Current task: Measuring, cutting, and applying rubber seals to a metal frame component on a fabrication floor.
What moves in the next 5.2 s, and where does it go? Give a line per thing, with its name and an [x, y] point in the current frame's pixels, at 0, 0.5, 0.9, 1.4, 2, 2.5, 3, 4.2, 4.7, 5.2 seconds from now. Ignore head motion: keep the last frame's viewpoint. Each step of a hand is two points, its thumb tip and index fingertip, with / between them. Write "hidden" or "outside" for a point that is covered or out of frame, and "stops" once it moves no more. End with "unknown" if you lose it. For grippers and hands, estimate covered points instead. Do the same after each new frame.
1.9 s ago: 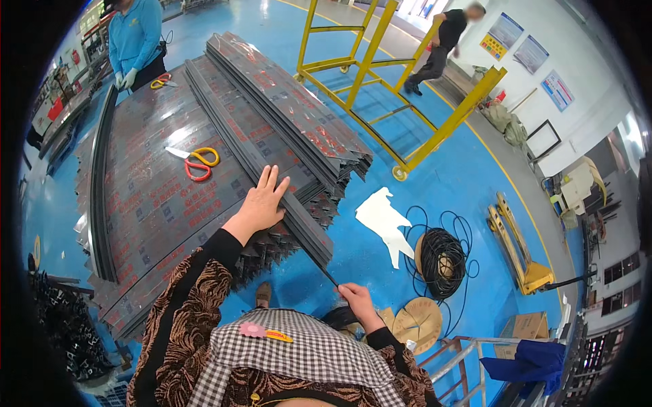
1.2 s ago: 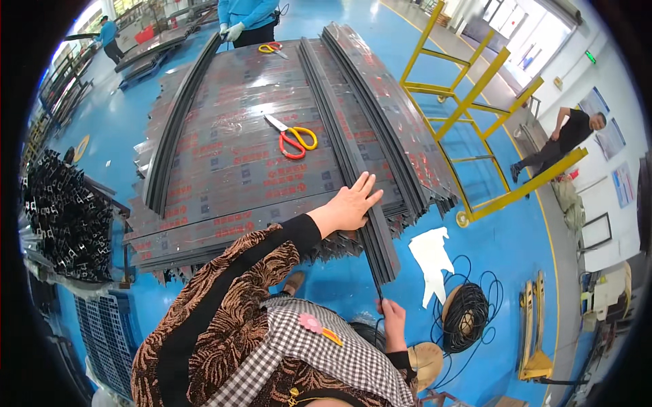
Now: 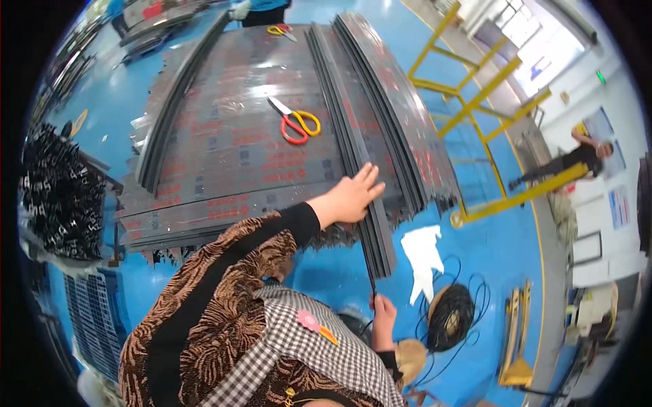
red and yellow handled scissors: [293, 121] [293, 121] [293, 121] [293, 121] [293, 121] [293, 121] [293, 121] [328, 190] [388, 336] [385, 376]
long dark gray metal profile: [348, 142] [348, 135] [351, 130] [359, 122] [364, 119] [360, 120] [352, 133] stops
black rubber seal strip: [374, 291] [378, 289] [384, 297] [392, 316] [384, 324] [382, 311] hidden [374, 292] stops
left hand: [361, 206]/[380, 180] [363, 203]/[380, 181] [369, 201]/[383, 179] [385, 206]/[389, 187] [385, 208]/[388, 190] [380, 209]/[387, 190] [341, 155]/[342, 150] [300, 222]/[307, 221] [352, 345]/[359, 353] [353, 375]/[359, 383]
right hand: [377, 298]/[371, 298] [380, 293]/[374, 293] [383, 290]/[380, 287] [394, 306]/[390, 303] [391, 302]/[388, 300] [393, 311]/[391, 308] [335, 221]/[334, 209] [331, 206]/[318, 205] [376, 335]/[372, 310] [377, 368]/[381, 352]

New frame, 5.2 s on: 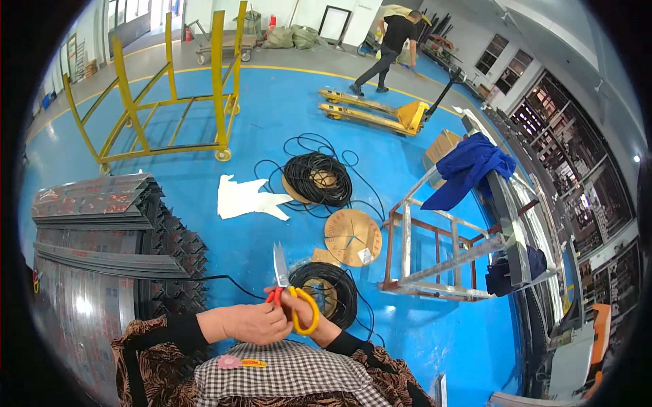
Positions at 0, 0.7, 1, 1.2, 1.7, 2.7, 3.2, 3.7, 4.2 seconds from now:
red and yellow handled scissors: [287, 293] [262, 333] [235, 324] [232, 318] [224, 313] [228, 310] [258, 276] [165, 261] [201, 242]
long dark gray metal profile: [107, 263] [107, 263] [107, 263] [107, 263] [107, 263] [107, 263] [107, 263] [115, 266] [127, 273]
black rubber seal strip: [232, 282] [221, 281] [220, 285] [217, 280] [218, 283] [218, 284] [218, 261] hidden hidden
left hand: [280, 325]/[290, 321] [228, 279]/[235, 276] [225, 291]/[241, 290] [228, 286]/[247, 284] [231, 289]/[248, 283] [231, 290]/[248, 285] [223, 265]/[235, 264] [104, 270]/[106, 245] [104, 267]/[101, 264]
right hand: [286, 295]/[271, 287] [265, 347]/[262, 331] [241, 340]/[240, 325] [236, 336]/[233, 319] [232, 334]/[230, 317] [238, 327]/[233, 310] [270, 294]/[274, 269] [185, 274]/[172, 251] [222, 251]/[207, 239]

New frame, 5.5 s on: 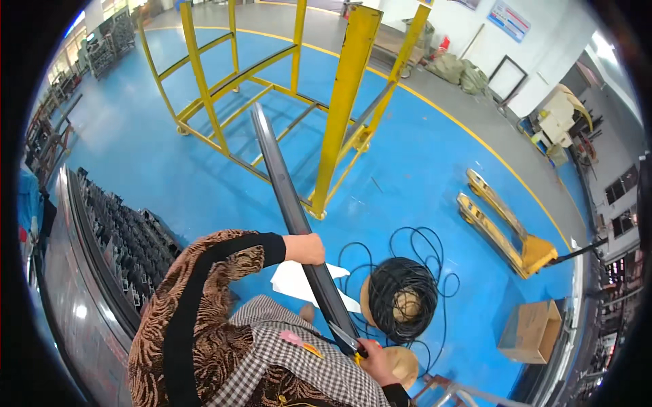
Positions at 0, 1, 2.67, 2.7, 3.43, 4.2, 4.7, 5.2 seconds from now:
red and yellow handled scissors: [356, 348] [282, 184] [282, 222] [281, 218] [262, 237] [150, 335] [133, 349] [120, 389]
long dark gray metal profile: [298, 224] [288, 143] [253, 132] stops
black rubber seal strip: hidden hidden [261, 223] [264, 221] [220, 245] [160, 357] [145, 371] [131, 401]
left hand: [316, 257]/[313, 255] [293, 140]/[293, 140] [246, 215]/[244, 213] [252, 219]/[252, 218] [215, 241]/[219, 235] [170, 360]/[175, 360] [153, 376]/[162, 383] [135, 402]/outside
right hand: [352, 357]/[356, 341] [274, 186]/[286, 181] [276, 228]/[282, 218] [275, 224]/[281, 213] [254, 248]/[242, 233] [164, 357]/[139, 337] [147, 371]/[123, 352] [131, 403]/[112, 383]

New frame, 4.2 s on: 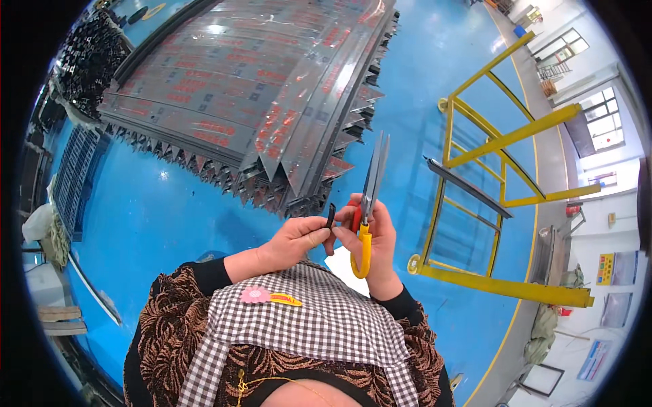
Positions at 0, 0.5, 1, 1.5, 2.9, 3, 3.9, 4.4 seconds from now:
red and yellow handled scissors: [366, 216] [336, 191] [242, 154] [211, 191] [267, 284] [256, 281] [205, 292] [231, 288]
long dark gray metal profile: hidden hidden [245, 53] [245, 53] [245, 53] [245, 53] [249, 73] [259, 82]
black rubber seal strip: [330, 222] [302, 204] [219, 164] [208, 119] [270, 246] [260, 243] [219, 261] [236, 257]
left hand: [327, 232]/[331, 240] [296, 213]/[295, 229] [220, 169]/[210, 182] [195, 96]/[188, 109] [197, 122]/[193, 116] [193, 130]/[191, 124] [223, 143]/[225, 104] [230, 157]/[229, 118]
right hand: [337, 232]/[352, 196] [306, 209]/[322, 171] [220, 167]/[245, 136] [189, 198]/[213, 174] [251, 281]/[272, 272] [242, 277]/[262, 268] [198, 282]/[218, 280] [217, 280]/[237, 272]

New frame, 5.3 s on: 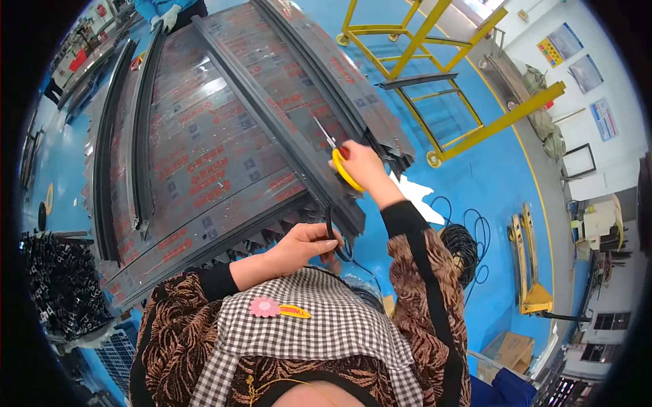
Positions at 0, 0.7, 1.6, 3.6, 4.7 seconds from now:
red and yellow handled scissors: [337, 153] [330, 137] stops
long dark gray metal profile: [273, 122] [273, 122] [273, 122] hidden [265, 172]
black rubber seal strip: [331, 229] [333, 222] [383, 289] [405, 336] [377, 327]
left hand: [334, 245]/[342, 245] [329, 243]/[338, 240] [326, 248]/[322, 247] unknown
right hand: [336, 159]/[345, 151] [321, 232]/[317, 217] [384, 296]/[382, 287] [401, 342]/[404, 337] [379, 334]/[375, 327]

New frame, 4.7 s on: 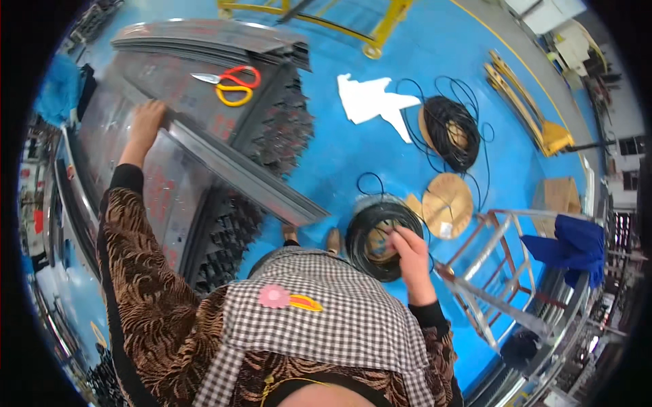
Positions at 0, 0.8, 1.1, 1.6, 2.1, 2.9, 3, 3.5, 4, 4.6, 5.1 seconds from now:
long dark gray metal profile: [209, 153] [223, 155] [231, 152] [231, 154] [231, 154] [227, 150] [227, 147] [212, 143] [219, 148] [209, 148] [217, 146]
black rubber seal strip: [390, 229] [517, 169] [347, 231] [334, 222] [337, 219] [336, 218] [336, 217] [337, 220] [343, 220] [344, 223] [339, 220]
left hand: [162, 116]/[166, 106] [250, 212]/[237, 193] [286, 220]/[285, 183] stops
right hand: [397, 235]/[389, 230] [481, 226]/[481, 216] [350, 238]/[347, 233] [339, 231]/[334, 230] [344, 226]/[339, 226] [345, 226]/[343, 231] [345, 228]/[344, 231] [351, 226]/[349, 228] [353, 227]/[353, 230] stops

